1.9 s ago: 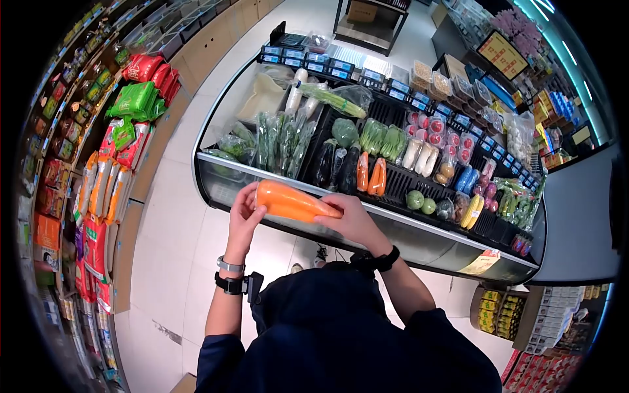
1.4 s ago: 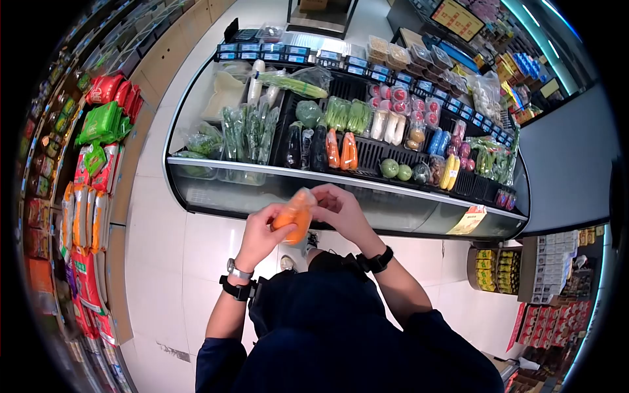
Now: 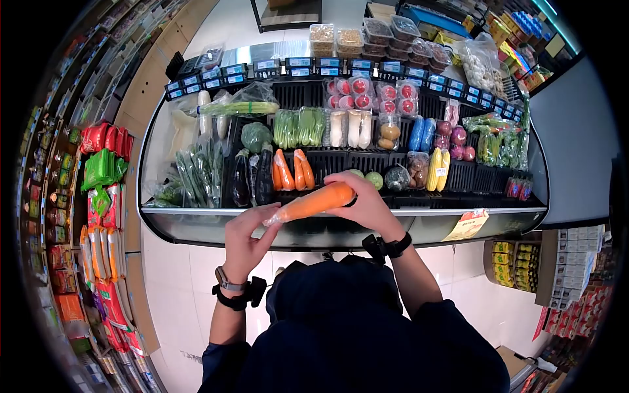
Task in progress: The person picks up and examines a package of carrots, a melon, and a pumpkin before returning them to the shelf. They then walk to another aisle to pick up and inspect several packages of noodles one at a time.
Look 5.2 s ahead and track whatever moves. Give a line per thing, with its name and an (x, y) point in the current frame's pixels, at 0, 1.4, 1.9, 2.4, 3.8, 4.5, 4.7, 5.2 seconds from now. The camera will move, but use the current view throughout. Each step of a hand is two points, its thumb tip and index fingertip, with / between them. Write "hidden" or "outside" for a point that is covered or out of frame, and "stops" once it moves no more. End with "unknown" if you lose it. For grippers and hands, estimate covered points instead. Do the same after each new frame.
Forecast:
wrapped package of carrots: (316, 202) (318, 203) (319, 223) (309, 223) (324, 168) stops
left hand: (278, 218)/(277, 209) (276, 221)/(278, 220) (279, 223)/(280, 223) (274, 228)/(271, 218) (243, 255)/(231, 233) (261, 247)/(258, 232) (259, 253)/(256, 239) (257, 261)/(254, 247)
right hand: (330, 207)/(327, 177) (331, 192)/(329, 175) (340, 227)/(326, 199) (332, 226)/(318, 212) (331, 178)/(334, 174) (368, 177)/(367, 175) (364, 177)/(364, 176) (354, 174)/(354, 173)

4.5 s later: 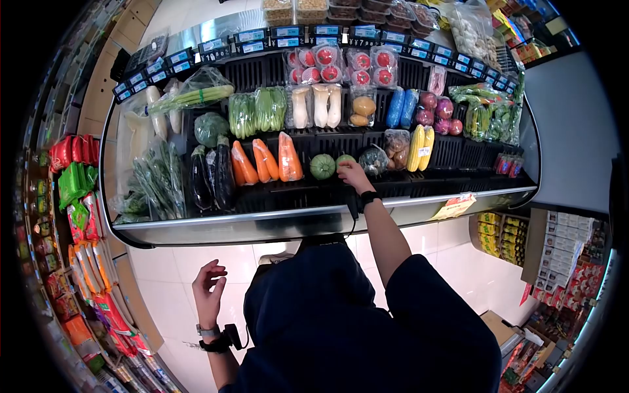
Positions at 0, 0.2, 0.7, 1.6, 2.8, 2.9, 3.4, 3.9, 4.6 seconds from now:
round light green melon: (322, 166) (322, 166) (322, 166) (317, 167) (220, 238) (205, 241) (170, 270) (213, 265) (262, 223)
left hand: (223, 276)/(217, 260) (223, 281)/(218, 265) (223, 288)/(218, 273) (207, 292)/(203, 278) (191, 239)/(220, 230) (188, 247)/(192, 232) (185, 289)/(156, 252) (193, 266)/(208, 244) (248, 230)/(246, 207)
right hand: (338, 165)/(337, 161) (334, 167)/(334, 163) (322, 164)/(323, 160) (314, 174)/(314, 152) (223, 250)/(214, 211) (203, 247)/(200, 216) (165, 282)/(169, 244) (229, 264)/(219, 242) (281, 217)/(268, 204)

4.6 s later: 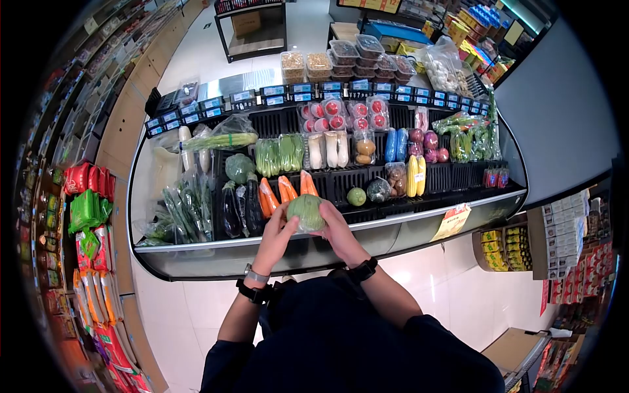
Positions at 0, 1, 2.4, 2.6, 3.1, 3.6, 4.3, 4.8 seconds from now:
round light green melon: (307, 213) (360, 189) (339, 182) (369, 186) (363, 197) (360, 197) (371, 181) (367, 178)
left hand: (297, 216)/(293, 203) (337, 191)/(336, 182) (331, 191)/(323, 179) (348, 190)/(334, 173) (370, 208)/(345, 181) (343, 197)/(340, 188) (362, 201)/(340, 170) (359, 203)/(336, 170)
right hand: (324, 201)/(310, 199) (373, 176)/(351, 178) (379, 166)/(360, 165) (376, 172)/(355, 175) (375, 181)/(355, 187) (390, 169)/(372, 163) (369, 191)/(359, 167) (364, 192)/(355, 164)

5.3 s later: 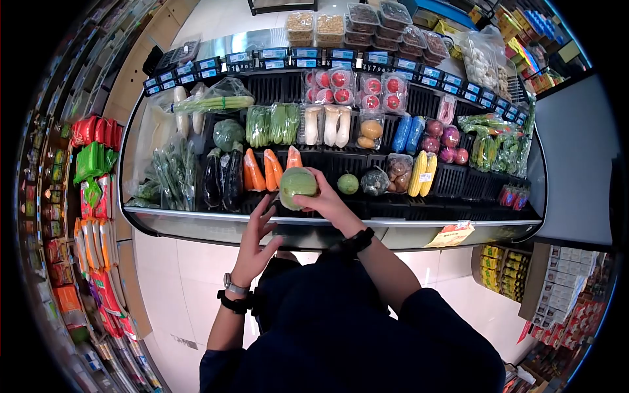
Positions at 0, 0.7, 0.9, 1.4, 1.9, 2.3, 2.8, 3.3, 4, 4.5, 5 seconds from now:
round light green melon: (298, 188) (322, 180) (323, 181) (328, 181) stops
wrapped dark green pumpkin: (374, 182) (374, 182) (374, 182) (373, 182) (373, 181) (365, 170) (340, 196) (355, 214) (332, 213) (340, 210) (332, 218)
left hand: (280, 235)/(264, 195) (186, 248)/(177, 229) (178, 243)/(171, 224) (185, 238)/(179, 221) (211, 248)/(209, 233) (253, 221)/(252, 201) (324, 198)/(321, 170) (349, 226)/(337, 186) (296, 200)/(322, 203) (316, 200)/(319, 201) (325, 219)/(320, 199)
right hand: (294, 195)/(304, 167) (319, 187)/(330, 170) (321, 181)/(334, 170) (366, 179)/(389, 173) (366, 171)/(392, 175) (369, 160)/(368, 158) (362, 214)/(347, 186) (365, 226)/(364, 185) (366, 201)/(332, 203) (350, 214)/(344, 199) (341, 226)/(341, 203)

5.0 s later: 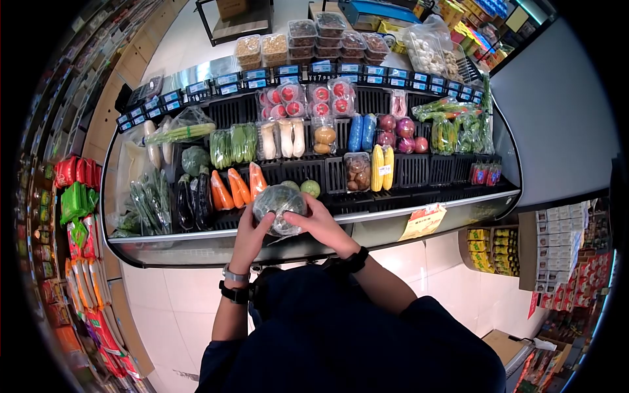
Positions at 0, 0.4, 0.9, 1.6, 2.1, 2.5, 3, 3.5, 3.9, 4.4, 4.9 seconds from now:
wrapped dark green pumpkin: (279, 209) (273, 203) (283, 214) (280, 215) (283, 216) (291, 216) (286, 226) (281, 219) (285, 222) (290, 218) (279, 213)
left hand: (272, 211)/(268, 196) (280, 223)/(254, 193) (293, 234)/(263, 190) (293, 232)/(261, 197) (295, 236)/(263, 194) (285, 232)/(267, 193) (272, 218)/(274, 212) (271, 221)/(266, 205) (278, 223)/(274, 211) (289, 223)/(280, 206) (268, 211)/(266, 202)
right hand: (286, 214)/(287, 196) (292, 211)/(291, 187) (293, 218)/(293, 190) (290, 225)/(290, 186) (296, 210)/(289, 195) (305, 205)/(295, 196) (290, 229)/(288, 199) (293, 222)/(287, 200) (292, 227)/(290, 201) (296, 226)/(295, 197) (286, 228)/(292, 188)

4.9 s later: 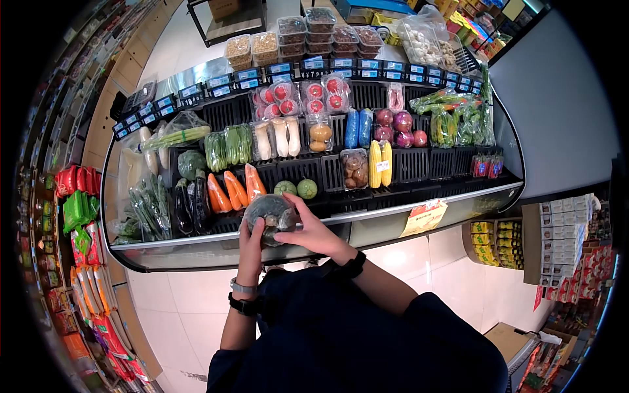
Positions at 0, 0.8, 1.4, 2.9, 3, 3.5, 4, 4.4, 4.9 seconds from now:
wrapped dark green pumpkin: (270, 217) (266, 211) (269, 189) (329, 182) stops
left hand: (259, 216)/(258, 206) (257, 220)/(247, 200) (230, 215)/(231, 203) unknown
right hand: (278, 233)/(283, 191) (267, 228)/(267, 185) (266, 201)/(271, 167) (315, 178)/(342, 173) (316, 178)/(343, 172) (318, 181)/(342, 171) (317, 180)/(341, 171) (318, 180)/(342, 170) (317, 175)/(332, 169)

